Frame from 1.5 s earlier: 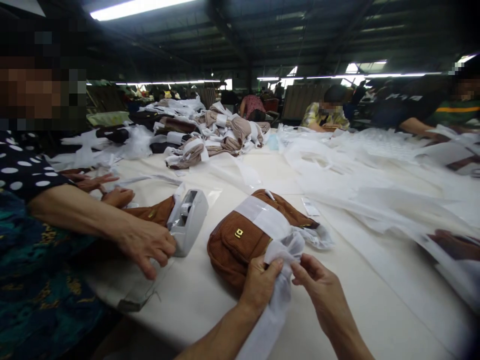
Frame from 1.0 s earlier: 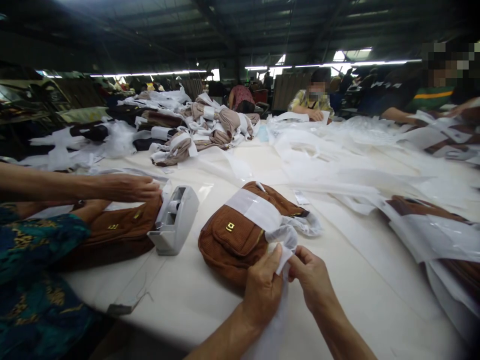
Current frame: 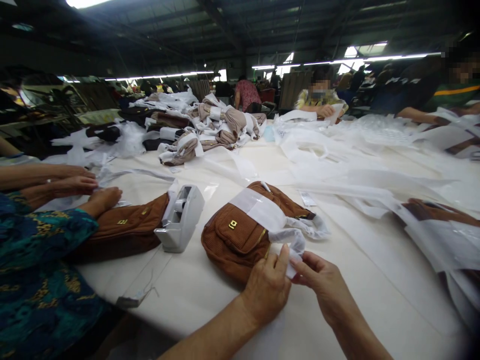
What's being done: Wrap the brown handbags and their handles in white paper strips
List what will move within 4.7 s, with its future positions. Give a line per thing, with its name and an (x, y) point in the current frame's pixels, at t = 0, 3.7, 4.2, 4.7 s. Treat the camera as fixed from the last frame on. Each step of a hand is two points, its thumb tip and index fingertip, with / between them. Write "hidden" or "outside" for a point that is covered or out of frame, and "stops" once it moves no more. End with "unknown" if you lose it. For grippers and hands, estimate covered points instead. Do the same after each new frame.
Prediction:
white paper handle strip: (288, 258) hidden (276, 244) (276, 244)
right hand: (292, 257)/(288, 258) (197, 265)/(211, 275) (282, 247)/(295, 255) (284, 242)/(301, 245)

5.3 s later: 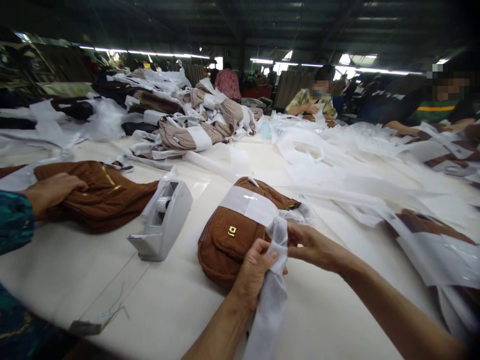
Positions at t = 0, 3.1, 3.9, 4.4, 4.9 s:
left hand: (275, 251)/(271, 251) (281, 264)/(277, 262) (282, 262)/(276, 260) (284, 264)/(280, 261) (282, 260)/(277, 255)
right hand: (278, 254)/(276, 247) (257, 278)/(268, 294) (273, 263)/(290, 275) (275, 258)/(292, 271) (296, 263)/(292, 254)

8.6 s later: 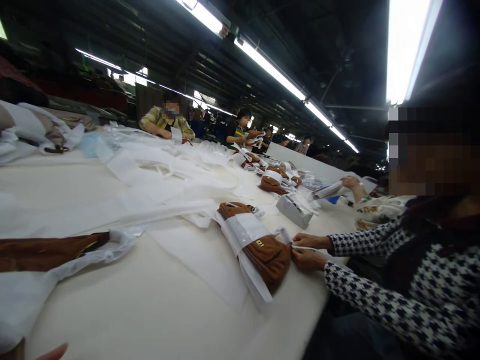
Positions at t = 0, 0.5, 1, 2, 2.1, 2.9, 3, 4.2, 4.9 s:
white paper handle strip: hidden hidden outside (155, 294) (150, 291) outside stops

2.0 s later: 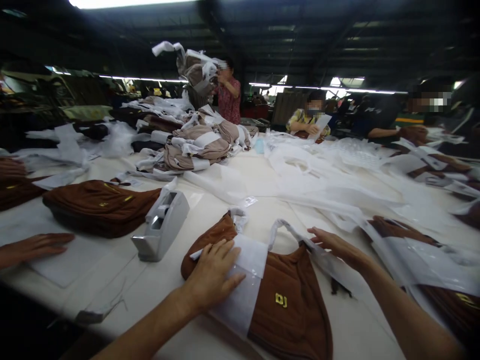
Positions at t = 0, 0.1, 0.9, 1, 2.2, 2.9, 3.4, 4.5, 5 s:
brown handbag with gold clasp: (263, 292) (262, 289) (244, 288) (246, 286) (233, 287) (229, 290) (243, 296) (242, 296) (246, 294)
white paper handle strip: (315, 250) (311, 246) (300, 245) stops
left hand: (242, 278)/(243, 254) (238, 275)/(240, 251) (218, 223)/(214, 227) (223, 229)/(219, 227) (225, 236)/(227, 218) (220, 245)/(222, 230) (226, 260)/(234, 244) (221, 224)/(226, 229) (225, 239)/(228, 234)
right hand: (314, 233)/(307, 231) (314, 248)/(309, 235) (260, 287)/(251, 261) (250, 296)/(241, 270) (238, 226)/(232, 218) (237, 234)/(236, 232) (245, 251)/(245, 246) (231, 235)/(228, 232) (233, 227)/(231, 228)

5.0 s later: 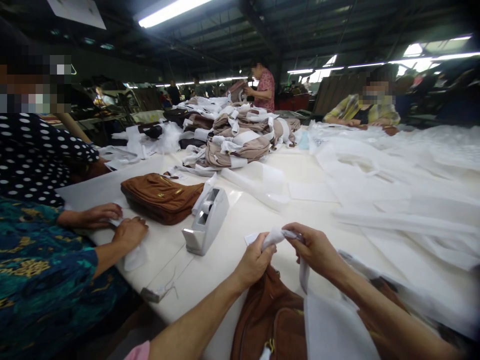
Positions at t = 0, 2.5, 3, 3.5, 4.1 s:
brown handbag with gold clasp: (307, 325) hidden outside (336, 351) outside

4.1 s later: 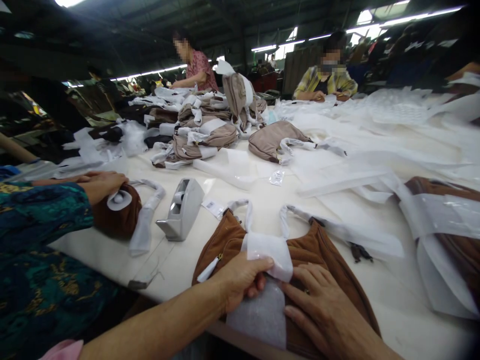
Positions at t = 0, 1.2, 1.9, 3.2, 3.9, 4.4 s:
brown handbag with gold clasp: (281, 285) (280, 262) (275, 252) (267, 248) (269, 252) (272, 248)
white paper handle strip: (334, 228) (334, 228) (334, 228) (334, 228) (334, 228) (313, 201)
left hand: (275, 260)/(271, 271) (272, 266)/(267, 249) (272, 267)/(265, 249) (259, 265)/(242, 231) (241, 234)/(237, 228) (239, 231)/(236, 227)
right hand: (288, 305)/(279, 288) (273, 212)/(271, 213) (275, 183)/(276, 184) (239, 222)/(241, 224) (282, 231)/(284, 232) (326, 209)/(310, 210)

